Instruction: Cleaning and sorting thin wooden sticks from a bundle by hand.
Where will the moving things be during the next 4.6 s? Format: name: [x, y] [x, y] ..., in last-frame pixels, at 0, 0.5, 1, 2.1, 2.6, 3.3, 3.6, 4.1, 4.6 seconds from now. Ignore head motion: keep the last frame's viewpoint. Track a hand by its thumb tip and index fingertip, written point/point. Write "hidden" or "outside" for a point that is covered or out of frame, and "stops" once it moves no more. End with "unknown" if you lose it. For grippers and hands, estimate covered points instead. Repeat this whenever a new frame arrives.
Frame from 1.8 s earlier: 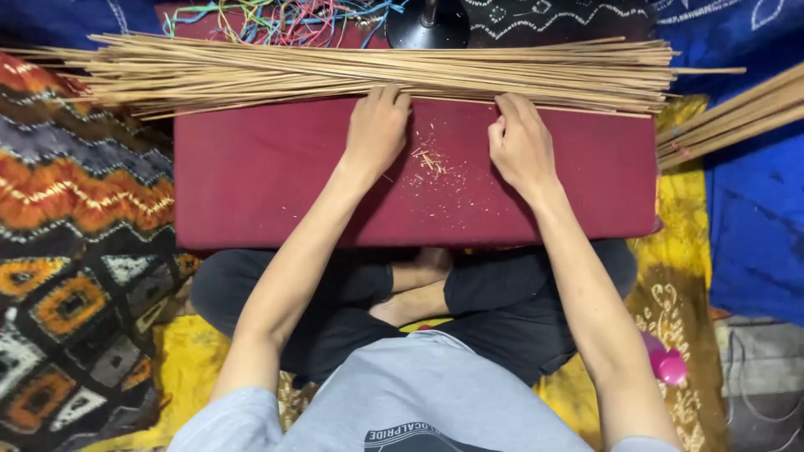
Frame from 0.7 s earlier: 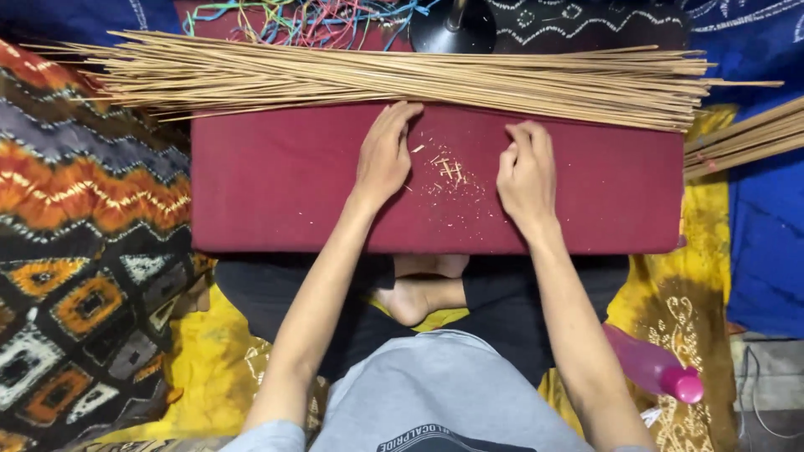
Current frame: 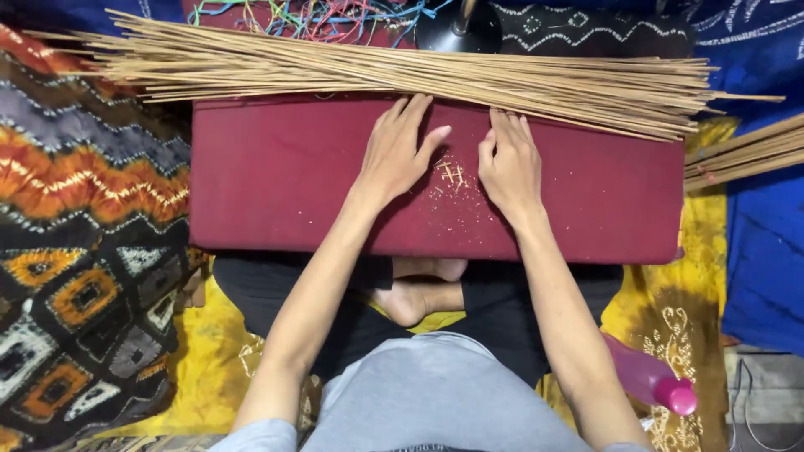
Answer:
large loose bundle of thin wooden sticks: [408, 72] [413, 69] [420, 65] [409, 59] [409, 59] [409, 59] [409, 59] [409, 59] [402, 54]
small pile of wood splinters: [451, 173] [451, 173] [451, 173] [423, 152] [400, 144] [376, 141] [376, 141] [376, 141] [387, 141]
left hand: [444, 133]/[430, 98] [434, 115]/[443, 104] [402, 125]/[397, 94] [450, 203]/[442, 169] [433, 202]/[394, 158] [429, 225]/[401, 177] [411, 215]/[388, 173] [418, 193]/[399, 168] [425, 154]/[421, 137]
right hand: [493, 133]/[492, 109] [478, 128]/[466, 91] [471, 123]/[454, 98] [566, 151]/[550, 124] [560, 145]/[546, 118] [534, 136]/[520, 110] [442, 140]/[433, 102] [435, 132]/[426, 103] [449, 121]/[430, 104]

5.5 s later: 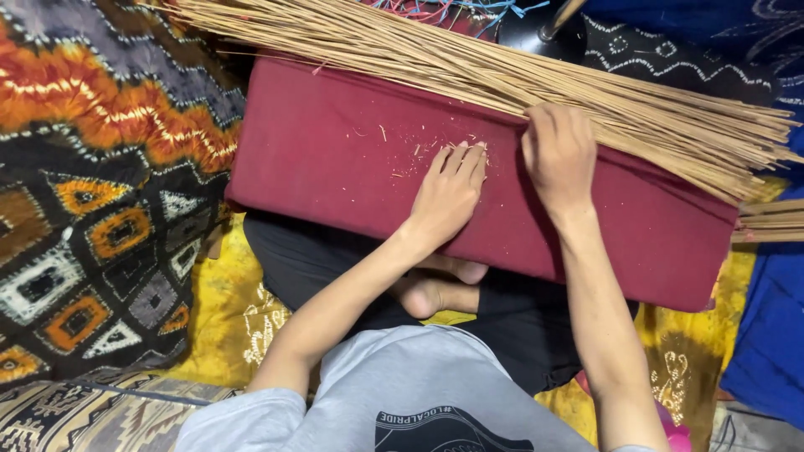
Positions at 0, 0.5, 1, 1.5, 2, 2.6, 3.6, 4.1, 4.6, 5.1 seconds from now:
small pile of wood splinters: [462, 152] [466, 155] [459, 167] [432, 142] [387, 126] [362, 131] [362, 131] [362, 131] [362, 131] [330, 113]
left hand: [486, 171]/[486, 150] [481, 182]/[481, 153] [505, 223]/[510, 187] [476, 183]/[464, 144] [480, 163]/[439, 118] [482, 171]/[456, 119] [511, 250]/[513, 185] [462, 241]/[447, 165] [437, 211]/[418, 154] [371, 149]/[335, 105]
right hand: [535, 121]/[529, 109] [554, 106]/[560, 83] [523, 188]/[523, 151] [491, 156]/[481, 119] [513, 155]/[524, 101] [519, 142]/[515, 95] [554, 174]/[558, 132] [520, 174]/[503, 136] [440, 161]/[412, 118] [420, 136]/[392, 93]

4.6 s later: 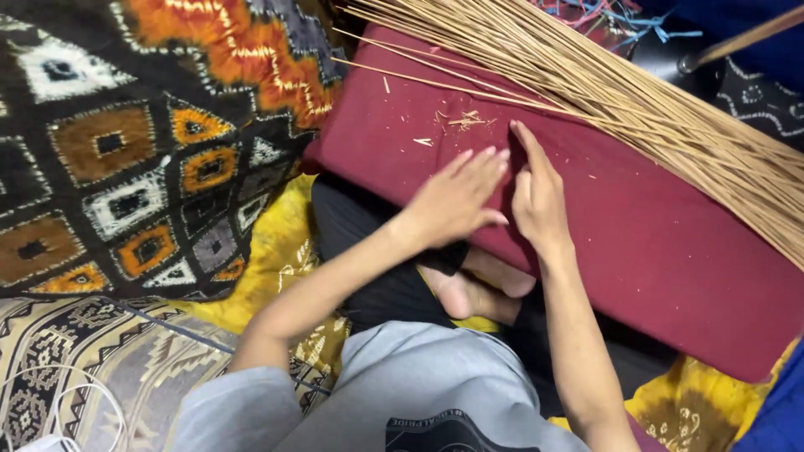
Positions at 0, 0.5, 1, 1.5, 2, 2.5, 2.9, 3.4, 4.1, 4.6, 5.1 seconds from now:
large loose bundle of thin wooden sticks: [578, 75] [578, 75] [578, 75] [578, 75] [574, 67] [572, 58] [571, 58] [569, 56] [575, 72] [561, 78] [578, 66]
small pile of wood splinters: [462, 122] [440, 99] [392, 97] [344, 95] hidden hidden hidden hidden hidden hidden hidden
left hand: [508, 223]/[507, 161] [459, 144]/[436, 90] [432, 115]/[422, 67] [448, 125]/[445, 79] [458, 136]/[457, 91] [495, 123]/[500, 73] [454, 114]/[456, 61] [395, 40]/[342, 18] [488, 130]/[479, 67] [485, 175]/[498, 127] [508, 184]/[513, 144]
right hand: [530, 175]/[517, 125] [517, 144]/[504, 94] [518, 147]/[505, 101] [522, 148]/[511, 105] [508, 121]/[495, 92] [497, 71]/[492, 44] [492, 70]/[490, 48] [490, 75]/[490, 51] [504, 87]/[494, 61] [525, 163]/[517, 113] [529, 120]/[517, 82]

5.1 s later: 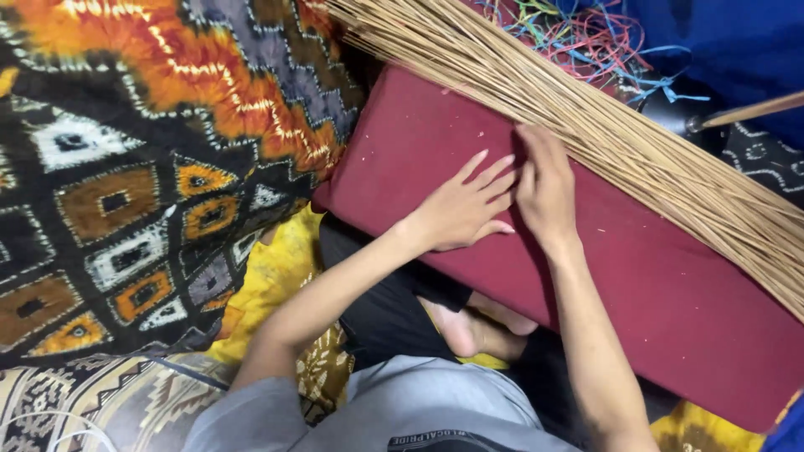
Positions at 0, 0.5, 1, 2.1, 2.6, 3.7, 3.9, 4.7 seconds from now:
large loose bundle of thin wooden sticks: [578, 116] [577, 102] [571, 104] [558, 116] [567, 110] [578, 164] [586, 166] [587, 157]
left hand: [507, 226]/[512, 186] [497, 191]/[499, 135] [445, 131]/[400, 74] [471, 157]/[454, 103] [410, 85]/[359, 64] [509, 178]/[518, 158] [536, 236]/[532, 180] [524, 186]/[539, 163]
right hand: [529, 167]/[519, 130] [552, 148]/[539, 114] [541, 148]/[529, 112] [498, 155]/[484, 129] [516, 154]/[511, 109] [580, 232]/[590, 198] [577, 233]/[584, 198] [572, 213]/[577, 192]

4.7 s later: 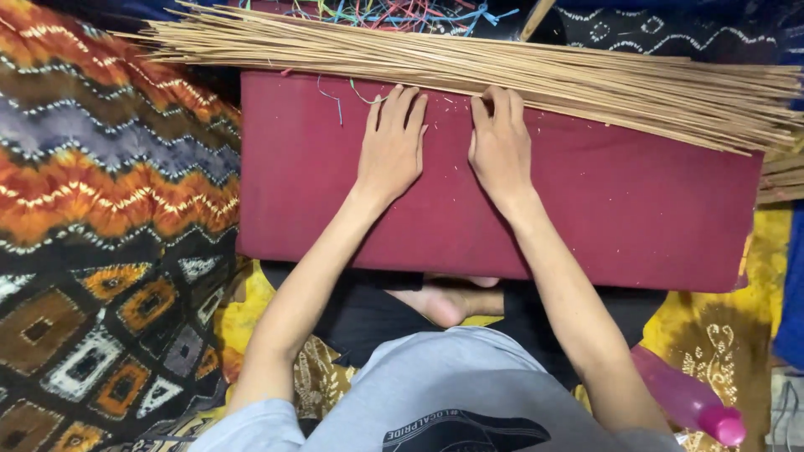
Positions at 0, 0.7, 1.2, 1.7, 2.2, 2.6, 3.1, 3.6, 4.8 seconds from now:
large loose bundle of thin wooden sticks: [459, 65] [455, 62] [473, 75] [483, 70] [476, 65] [479, 64] [483, 63] [502, 78] [503, 71]
left hand: [424, 122]/[425, 94] [419, 124]/[419, 85] [503, 116]/[504, 107] [487, 109]/[493, 100] [491, 93]/[493, 88] [485, 100]/[494, 90] [498, 96]/[489, 93] [552, 124]/[555, 107] [534, 117]/[540, 106]
right hand: [483, 122]/[475, 101] [502, 148]/[505, 111] [467, 164]/[470, 140] [478, 158]/[479, 123] [473, 156]/[477, 120] [480, 135]/[490, 107] [527, 179]/[539, 141] [526, 182]/[534, 151] [594, 175]/[617, 140]

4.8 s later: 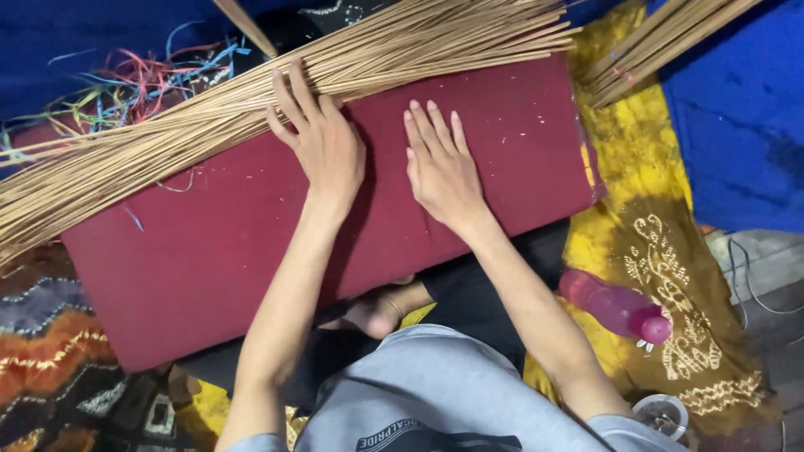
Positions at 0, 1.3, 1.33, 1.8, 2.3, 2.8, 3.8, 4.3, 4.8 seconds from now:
large loose bundle of thin wooden sticks: [270, 97] [254, 90] [255, 93] [254, 92] [256, 98] [253, 98] stops
left hand: [334, 121]/[332, 109] [362, 94]/[337, 109] [362, 95]/[337, 108] [362, 98]/[337, 111] [365, 99]/[339, 107] [370, 98]/[335, 110] [316, 208]/[296, 176] [235, 217]/[226, 184] [235, 242]/[228, 204]
right hand: [410, 154]/[410, 114] [561, 90]/[594, 82] [513, 105]/[546, 83] [415, 153]/[442, 92] [413, 212]/[413, 157] [524, 149]/[559, 112] [597, 124]/[640, 102] [439, 154]/[461, 116] [443, 154]/[435, 119]

